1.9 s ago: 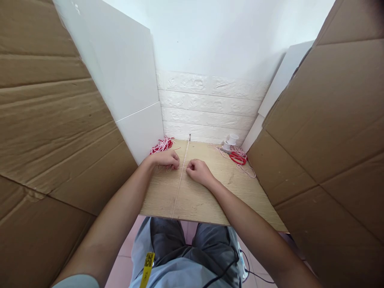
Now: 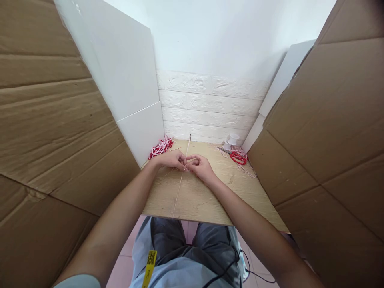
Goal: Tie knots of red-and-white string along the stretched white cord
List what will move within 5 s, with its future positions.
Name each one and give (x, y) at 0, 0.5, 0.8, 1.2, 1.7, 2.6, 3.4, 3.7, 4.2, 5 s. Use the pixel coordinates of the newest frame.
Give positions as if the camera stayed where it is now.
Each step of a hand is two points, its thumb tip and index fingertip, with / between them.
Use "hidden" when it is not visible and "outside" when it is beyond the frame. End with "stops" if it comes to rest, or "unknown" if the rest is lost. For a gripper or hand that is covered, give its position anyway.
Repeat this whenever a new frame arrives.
left hand: (186, 171)/(185, 171) (188, 163)/(184, 167) (185, 163)/(176, 166) (181, 170)/(173, 170) (182, 170)/(173, 170) (183, 167)/(177, 171) (182, 173)/(175, 171) (182, 175)/(180, 174) (183, 175)/(181, 174) (180, 164)/(178, 164)
right hand: (186, 166)/(186, 160) (197, 160)/(193, 154) (191, 165)/(189, 161) (195, 172)/(196, 170) (196, 165)/(196, 166) (194, 172)/(188, 170) (191, 175)/(189, 174) (188, 174)/(189, 174) stops

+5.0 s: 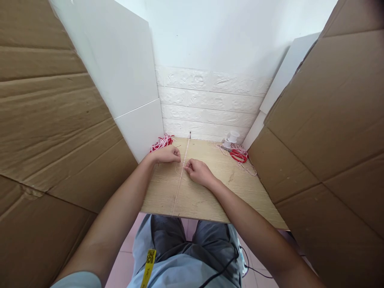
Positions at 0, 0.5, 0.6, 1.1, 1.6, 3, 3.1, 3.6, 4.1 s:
left hand: (179, 162)/(178, 162) (176, 149)/(173, 149) (176, 149)/(175, 148) (183, 159)/(178, 161) (182, 162)/(182, 158) (182, 163)/(181, 164) (183, 163)/(180, 164) (183, 162)/(174, 163) (183, 161)/(178, 163)

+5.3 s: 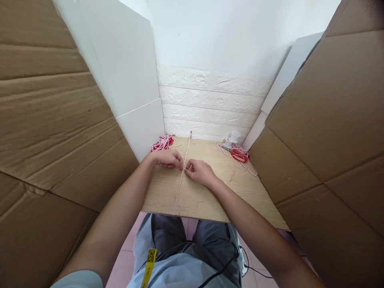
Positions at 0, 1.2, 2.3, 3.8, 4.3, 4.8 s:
left hand: (184, 170)/(180, 170) (180, 165)/(178, 167) (182, 161)/(179, 162) (191, 162)/(188, 165) unknown
right hand: (186, 171)/(188, 170) (189, 169)/(190, 170) (192, 166)/(191, 167) (183, 164)/(185, 153) (183, 164)/(185, 154) (185, 163)/(184, 158)

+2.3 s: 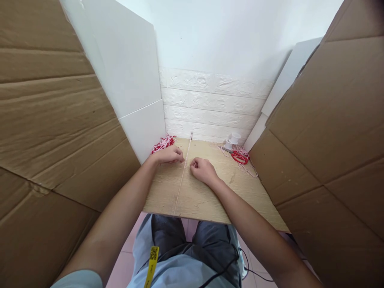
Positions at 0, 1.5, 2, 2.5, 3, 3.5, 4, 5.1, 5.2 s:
left hand: (183, 162)/(179, 163) (191, 163)/(189, 166) unknown
right hand: (193, 167)/(191, 168) (184, 165)/(186, 154) (184, 165)/(186, 155) (186, 164)/(185, 159) (188, 165)/(184, 163) (189, 166)/(185, 164) (189, 165)/(186, 163) (192, 165)/(190, 158) (191, 165)/(189, 158)

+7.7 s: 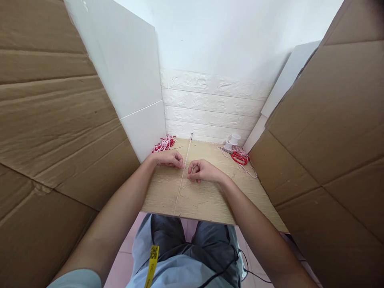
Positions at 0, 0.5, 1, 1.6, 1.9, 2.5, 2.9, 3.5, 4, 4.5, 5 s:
left hand: (184, 168)/(178, 169) (185, 167)/(178, 169) (185, 168)/(178, 169) (185, 170)/(178, 170) (185, 168)/(179, 170) (183, 169)/(181, 171) (183, 171)/(184, 171) (184, 173)/(184, 174) (181, 167)/(181, 166) (180, 158)/(179, 158) (179, 161)/(175, 160)
right hand: (188, 179)/(190, 174) (191, 177)/(192, 174) (190, 177)/(191, 177) (189, 174)/(192, 176) (188, 171)/(190, 174) (186, 171)/(188, 173) (187, 170)/(187, 172) (185, 169)/(186, 170) (187, 171)/(187, 171) (187, 172)/(188, 172) (191, 166)/(195, 169)

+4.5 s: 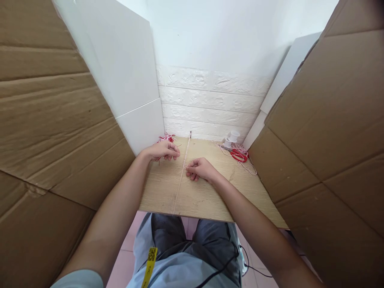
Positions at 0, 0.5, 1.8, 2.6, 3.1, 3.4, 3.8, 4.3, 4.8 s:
left hand: (179, 157)/(178, 157) (178, 159)/(173, 159) (179, 172)/(176, 174) (180, 169)/(178, 172) (177, 166)/(175, 169) (175, 166)/(173, 167) (175, 165)/(173, 167) (173, 165)/(171, 167) (179, 161)/(175, 162)
right hand: (186, 170)/(188, 171) (190, 165)/(194, 167) (186, 173)/(189, 176) (188, 172)/(190, 176) (190, 171)/(192, 174) (190, 170)/(193, 173) (192, 169)/(194, 172) (193, 168)/(195, 171) (194, 167)/(195, 166)

